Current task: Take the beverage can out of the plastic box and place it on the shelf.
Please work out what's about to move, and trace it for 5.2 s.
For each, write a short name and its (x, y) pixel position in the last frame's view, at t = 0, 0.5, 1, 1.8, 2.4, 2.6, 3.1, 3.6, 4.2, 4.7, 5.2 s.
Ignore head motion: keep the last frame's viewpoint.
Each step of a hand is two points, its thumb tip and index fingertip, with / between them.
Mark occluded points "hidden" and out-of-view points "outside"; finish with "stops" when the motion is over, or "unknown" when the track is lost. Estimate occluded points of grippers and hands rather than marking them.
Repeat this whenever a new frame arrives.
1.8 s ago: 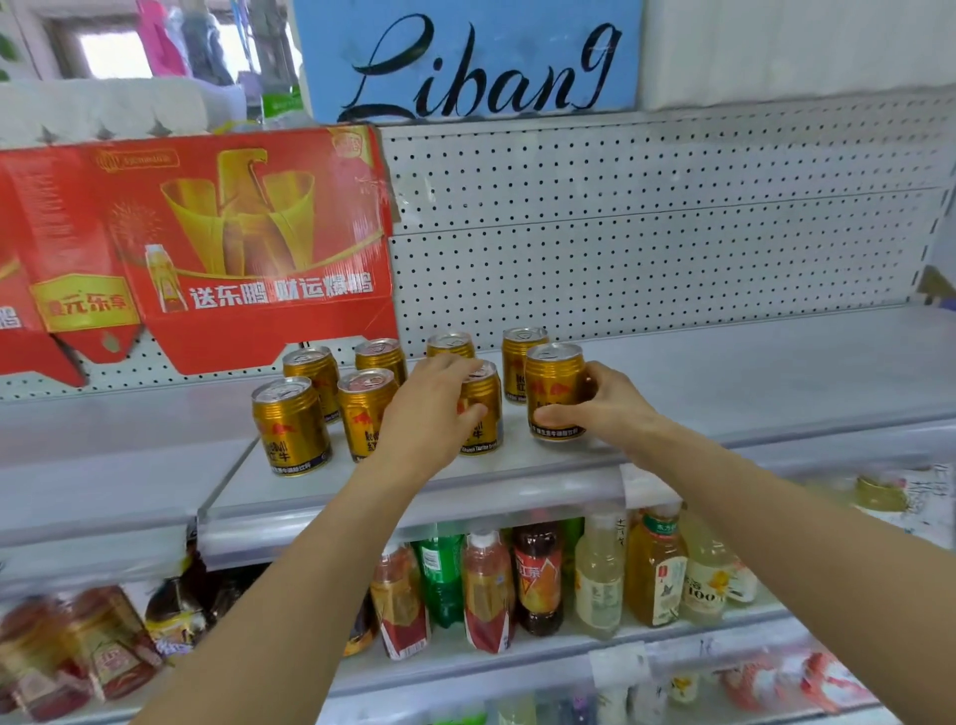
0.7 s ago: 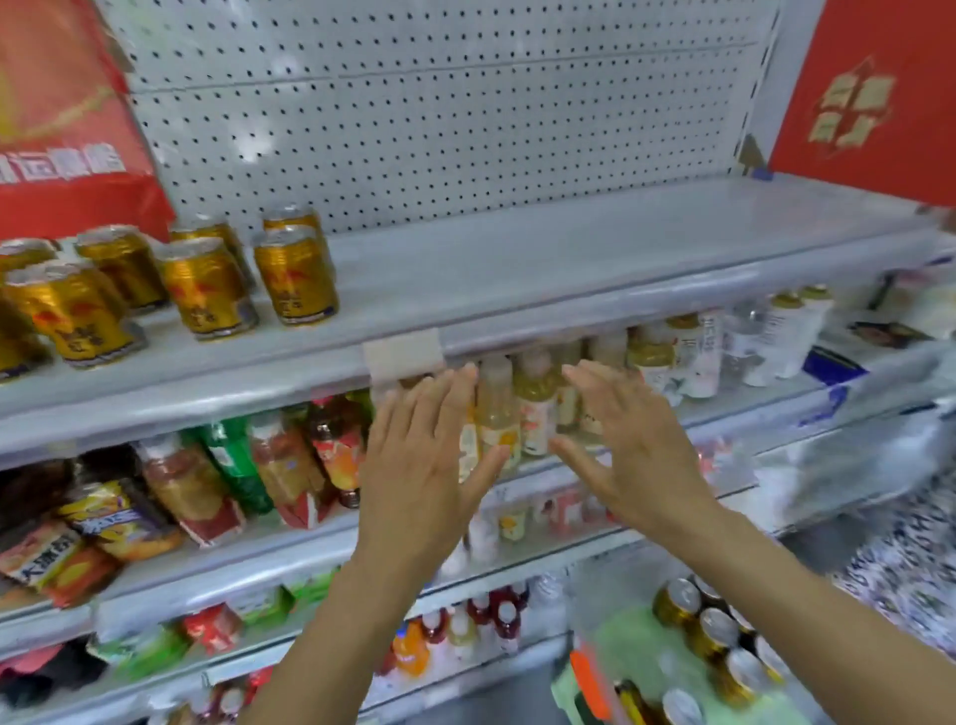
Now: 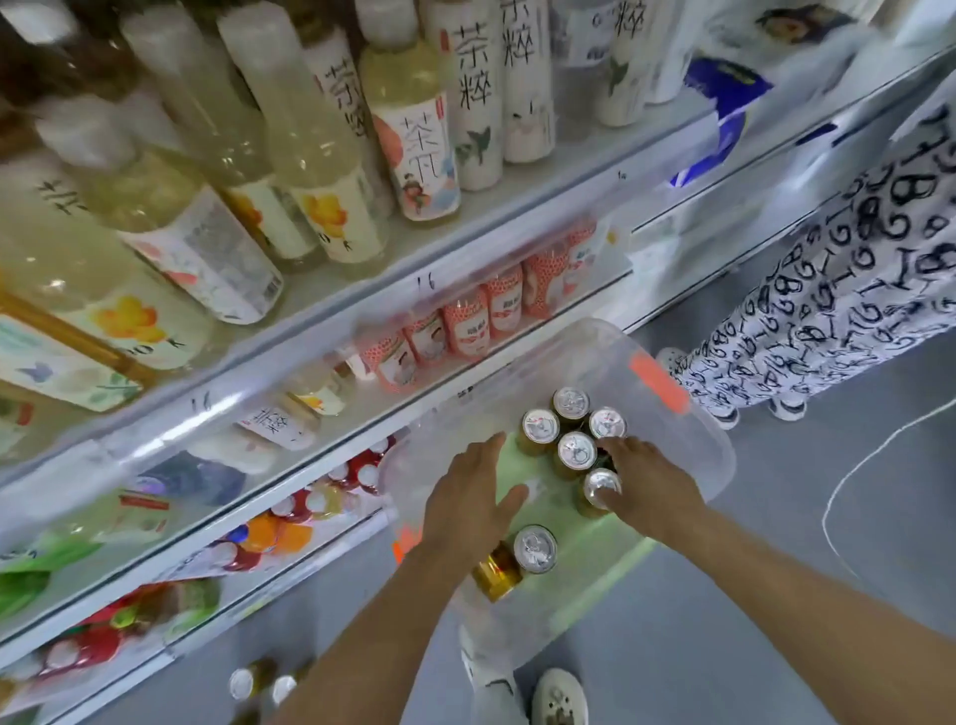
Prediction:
gold Red Bull can: (575, 454) (570, 453) (571, 448) (136, 424) hidden hidden outside outside stops
gold Red Bull can: (538, 432) (545, 430) (504, 444) outside hidden hidden hidden hidden outside outside outside
left hand: (524, 480)/(500, 427) (547, 451)/(537, 402) (528, 464)/(493, 425) unknown
right hand: (597, 487)/(602, 448) (576, 462)/(582, 436) (564, 473)/(574, 426) unknown

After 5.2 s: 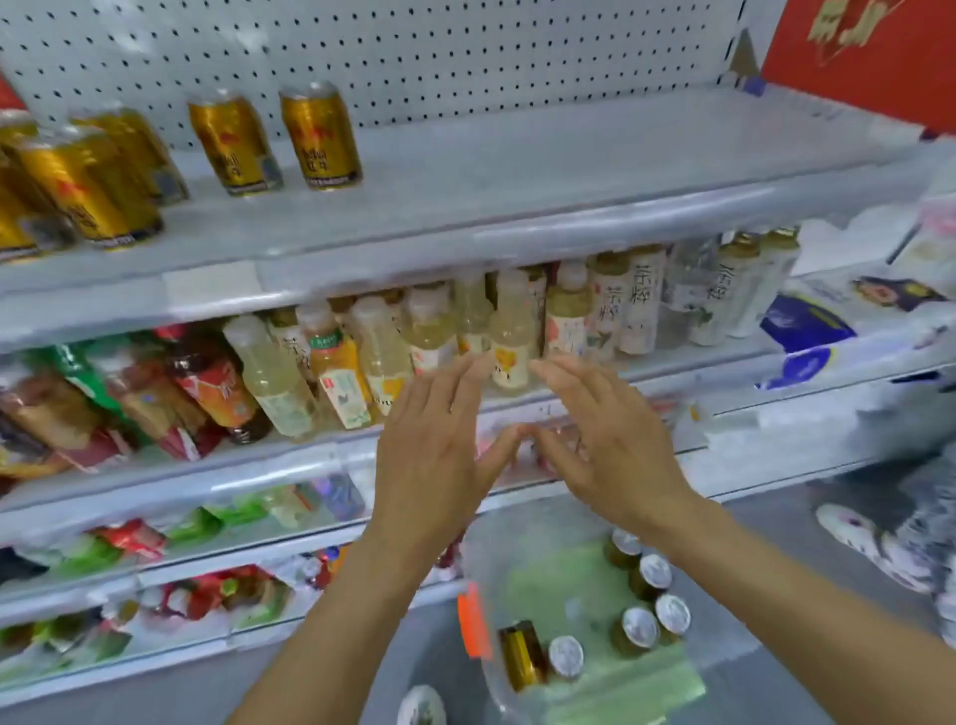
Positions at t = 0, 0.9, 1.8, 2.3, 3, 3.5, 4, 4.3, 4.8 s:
gold Red Bull can: (563, 659) (558, 655) (602, 567) (532, 471) (177, 164) (205, 181) (208, 164) stops
gold Red Bull can: (523, 655) (538, 657) (532, 587) (437, 520) (110, 329) (80, 287) (111, 191) (258, 141) (315, 160)
left hand: (520, 417)/(488, 358) (532, 677)/(517, 615) (565, 630)/(513, 567) (483, 568)/(408, 485) (142, 363)/(53, 273) (120, 328)/(20, 225) (171, 244)/(22, 148) (204, 197)/(114, 98) (187, 186)/(178, 103)
right hand: (535, 423)/(535, 364) (559, 689)/(553, 629) (604, 582)/(596, 541) (548, 466)/(532, 412) (141, 132)/(150, 80) (157, 155)/(151, 109) (53, 125)/(146, 195) (210, 128)/(269, 106) (291, 175)/(287, 86)

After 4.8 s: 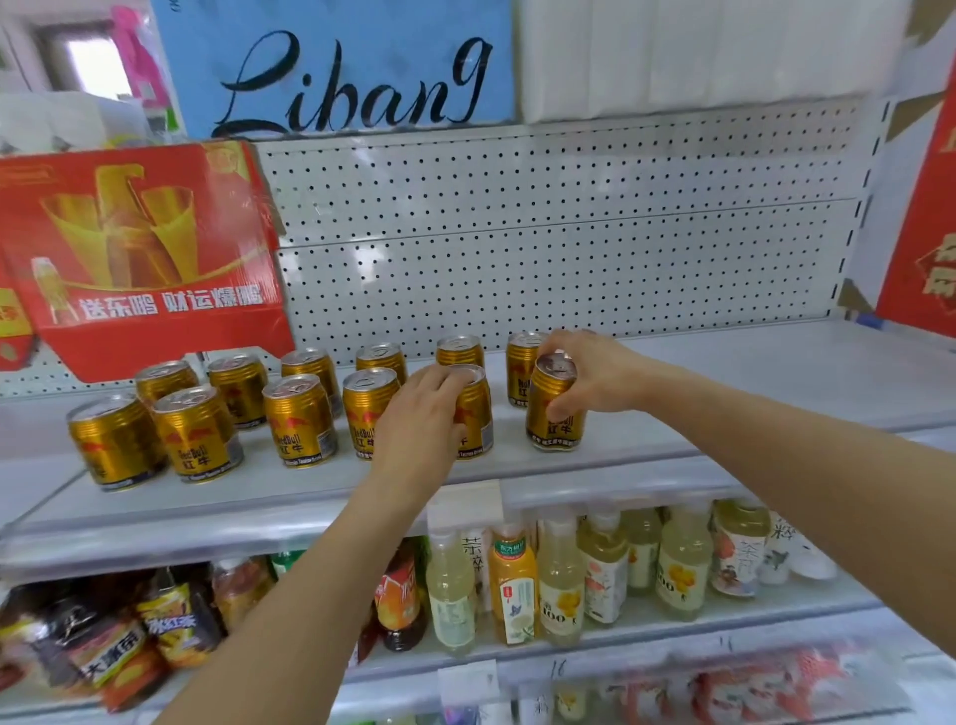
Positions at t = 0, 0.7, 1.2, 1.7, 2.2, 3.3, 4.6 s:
gold Red Bull can: outside outside outside outside outside outside (616, 362)
gold Red Bull can: outside outside outside outside outside outside (614, 451)
left hand: (460, 421)/(469, 364) (567, 439)/(531, 369) outside/(796, 676) outside outside (886, 692)/(820, 681) (622, 388)/(574, 414)
right hand: (547, 417)/(539, 350) (586, 432)/(590, 358) outside/(890, 662) outside outside (955, 654)/(937, 632) (590, 348)/(604, 332)

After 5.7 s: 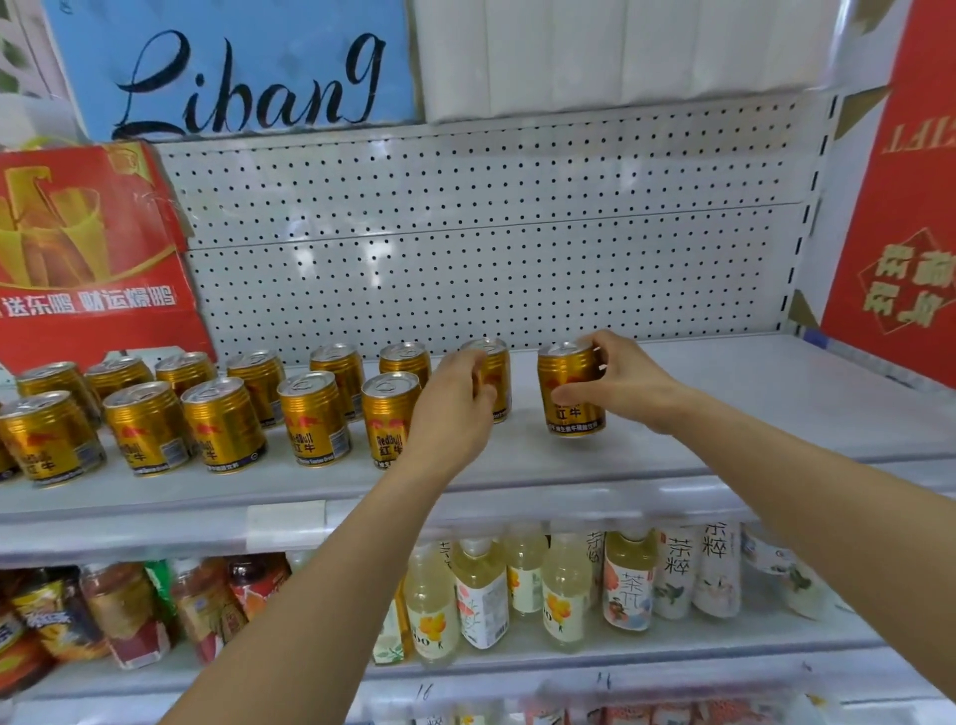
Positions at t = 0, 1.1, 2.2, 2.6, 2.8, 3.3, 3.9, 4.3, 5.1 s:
gold Red Bull can: (571, 389) (552, 367) stops
gold Red Bull can: outside outside outside outside outside outside (531, 697) (502, 454) (497, 414)
gold Red Bull can: hidden hidden outside outside outside outside (663, 632) (623, 512) (576, 409)
left hand: (488, 382)/(483, 346) (603, 498)/(570, 422) outside outside outside outside (551, 633)/(516, 653) (530, 389)/(489, 417) (517, 389)/(517, 356)
right hand: (551, 396)/(568, 353) (630, 456)/(639, 391) outside outside outside outside (644, 591)/(672, 575) (592, 461)/(631, 464) (542, 386)/(573, 360)

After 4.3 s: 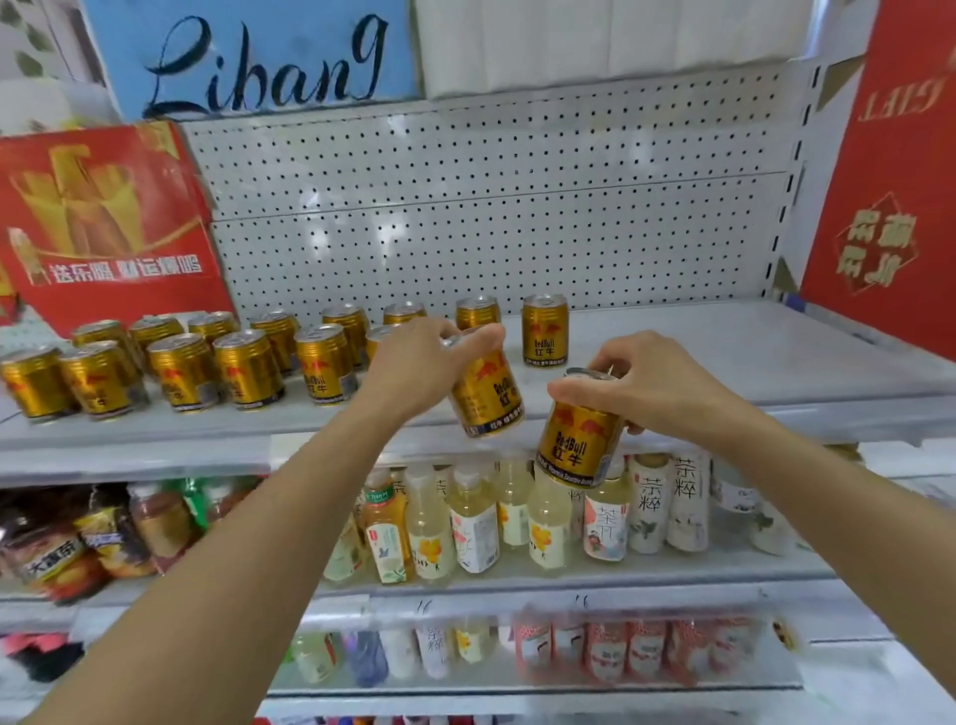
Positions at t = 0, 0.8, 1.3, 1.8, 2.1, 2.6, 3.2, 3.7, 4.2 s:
gold Red Bull can: (545, 330) (545, 330) (545, 330) (544, 318) (535, 316) (509, 307) stops
gold Red Bull can: (482, 384) (484, 359) stops
gold Red Bull can: (581, 429) (556, 358) (551, 363) (554, 374) stops
left hand: (502, 324)/(471, 353) (500, 335)/(503, 309) (495, 336)/(506, 309) (500, 302)/(483, 285) (499, 308)/(493, 292) (494, 283)/(487, 264) (429, 318)/(425, 297) (449, 317)/(436, 304) (445, 303)/(435, 283)
right hand: (550, 380)/(588, 389) (521, 331)/(551, 312) (511, 338)/(539, 322) (523, 306)/(533, 284) (530, 308)/(524, 299) (522, 300)/(523, 289) (467, 315)/(464, 302) (467, 314)/(464, 300) (466, 304)/(462, 287)

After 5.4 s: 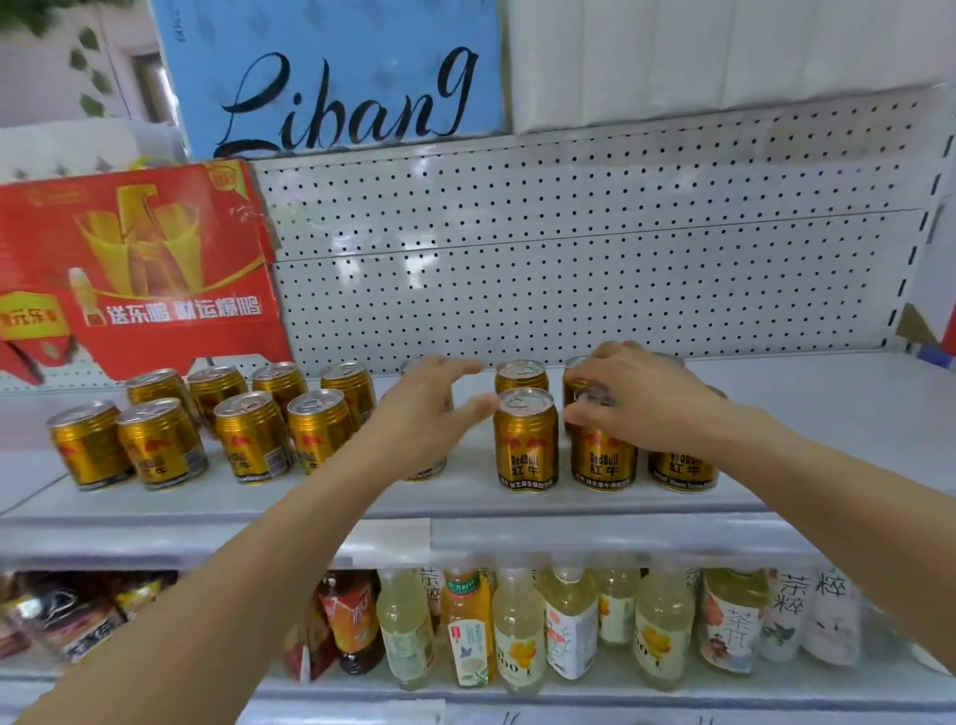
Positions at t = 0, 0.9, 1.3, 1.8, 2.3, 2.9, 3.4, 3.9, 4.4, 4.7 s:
gold Red Bull can: (323, 429) (323, 429) (323, 429) (323, 429) (323, 429) (323, 429) (323, 429) (314, 437) (340, 447) (347, 454)
gold Red Bull can: (252, 437) (252, 437) (252, 437) (252, 437) (252, 437) (252, 437) (252, 437) (235, 437) (253, 447) (267, 452)
gold Red Bull can: (521, 378) (482, 390) (487, 393) (487, 392) (463, 383) stops
gold Red Bull can: (424, 456) (424, 456) (424, 456) (424, 456) (426, 437) (447, 447) stops
left hand: (501, 393)/(487, 355) (460, 380)/(461, 359) (464, 384)/(458, 361) (473, 382)/(462, 360) (433, 410)/(418, 389) (465, 425)/(445, 415) (424, 403)/(413, 355) (254, 419)/(268, 376) (274, 433)/(288, 408) (289, 437)/(307, 405)
right hand: (562, 406)/(561, 367) (500, 380)/(492, 356) (499, 382)/(494, 356) (498, 381)/(492, 359) (489, 393)/(491, 376) (489, 423)/(494, 381) (464, 388)/(473, 361) (271, 423)/(291, 379) (304, 435)/(315, 395) (313, 443)/(319, 403)

